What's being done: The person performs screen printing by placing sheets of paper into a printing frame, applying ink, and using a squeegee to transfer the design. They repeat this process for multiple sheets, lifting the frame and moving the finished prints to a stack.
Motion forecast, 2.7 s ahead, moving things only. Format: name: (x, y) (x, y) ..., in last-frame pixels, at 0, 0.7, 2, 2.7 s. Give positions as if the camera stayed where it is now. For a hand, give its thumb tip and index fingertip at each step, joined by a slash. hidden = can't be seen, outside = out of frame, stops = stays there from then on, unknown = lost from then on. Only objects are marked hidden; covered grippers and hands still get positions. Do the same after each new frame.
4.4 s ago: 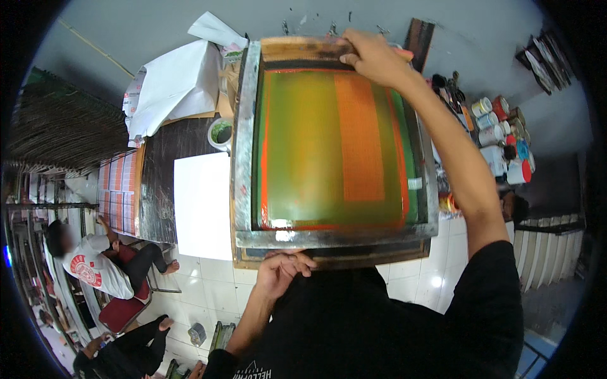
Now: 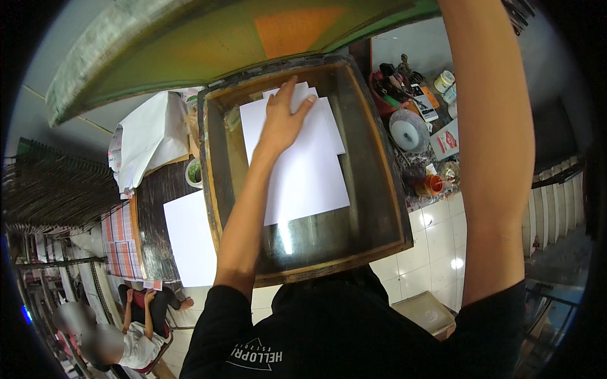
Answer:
wooden squeegee: hidden (268, 64) (298, 220) (275, 109)
metal printing frame with green mesh: (261, 33) (291, 156) stops
left hand: (310, 99)/(294, 80) (285, 261)/(294, 268) (278, 261)/(291, 252) (277, 271)/(295, 270)
right hand: outside (275, 67)/(278, 55) (307, 225)/(305, 207) (282, 115)/(278, 99)

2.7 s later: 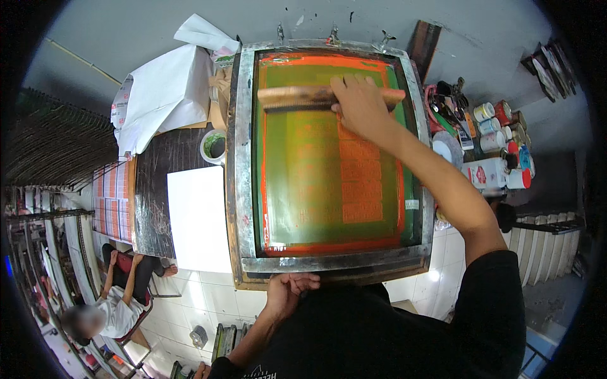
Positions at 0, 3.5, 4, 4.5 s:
metal printing frame with green mesh: (330, 153) hidden hidden (434, 34)
white paper sheet: (198, 220) (247, 217) (327, 153) (335, 153)
left hand: (292, 272)/(311, 273) (263, 206)/(243, 179) (371, 136)/(358, 103) (392, 102)/(370, 70)

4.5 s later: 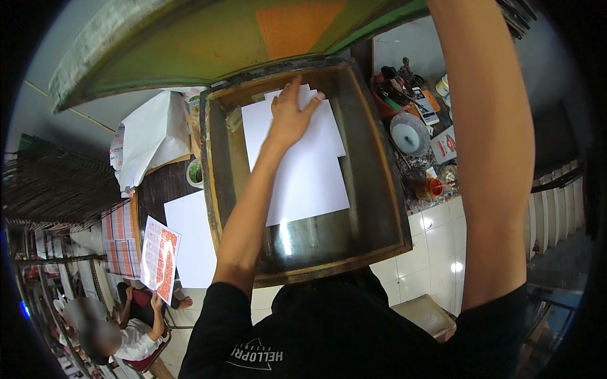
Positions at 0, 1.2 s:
metal printing frame with green mesh: (261, 36) (292, 155)
left hand: (320, 98)/(301, 78) (277, 267)/(295, 266)
right hand: outside (295, 168)/(292, 155)

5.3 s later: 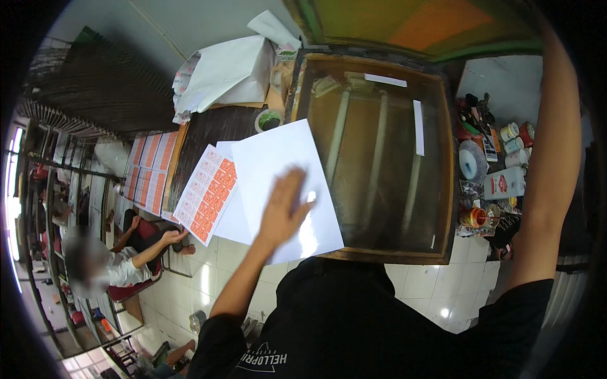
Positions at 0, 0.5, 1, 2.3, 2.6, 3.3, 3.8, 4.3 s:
wooden squeegee: hidden hidden hidden (373, 84) (375, 176) (369, 202) (374, 107) (375, 64)
metal printing frame with green mesh: hidden hidden (426, 23) (374, 140) stops
white paper sheet: (285, 191) (366, 148) (381, 140) hidden hidden hidden hidden hidden
left hand: (311, 201)/(298, 171) (400, 129)/(392, 103) (419, 98)/(403, 75) (343, 236)/(342, 248) (345, 233)/(344, 244) (327, 234)/(340, 231) (322, 243)/(337, 248) (321, 242)/(333, 248)

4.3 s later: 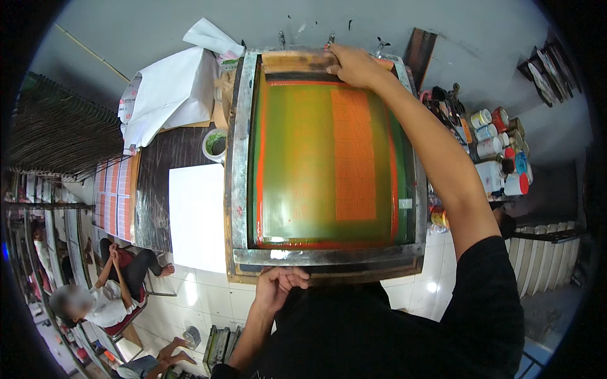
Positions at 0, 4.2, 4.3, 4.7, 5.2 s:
wooden squeegee: (325, 65) hidden hidden (362, 141) (325, 225)
metal printing frame with green mesh: (328, 152) hidden (375, 21) (337, 181) (328, 153)
white paper sheet: (197, 219) (332, 155) (339, 161) hidden hidden
left hand: (285, 269)/(298, 274) (372, 115)/(354, 87) (376, 103)/(357, 78) (285, 264)/(301, 267) (288, 262)/(302, 255)

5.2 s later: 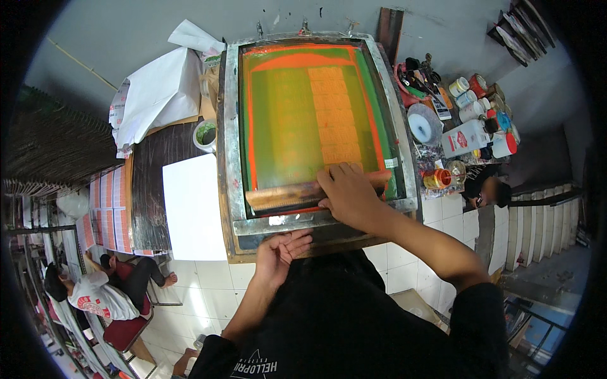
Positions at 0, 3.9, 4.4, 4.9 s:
metal printing frame with green mesh: (313, 125) hidden outside (312, 51)
white paper sheet: (193, 208) (225, 204) (308, 140) (320, 126)
left hand: (287, 236)/(300, 228) (262, 221)/(251, 196) (341, 114)/(327, 87) (355, 78)/(336, 56)

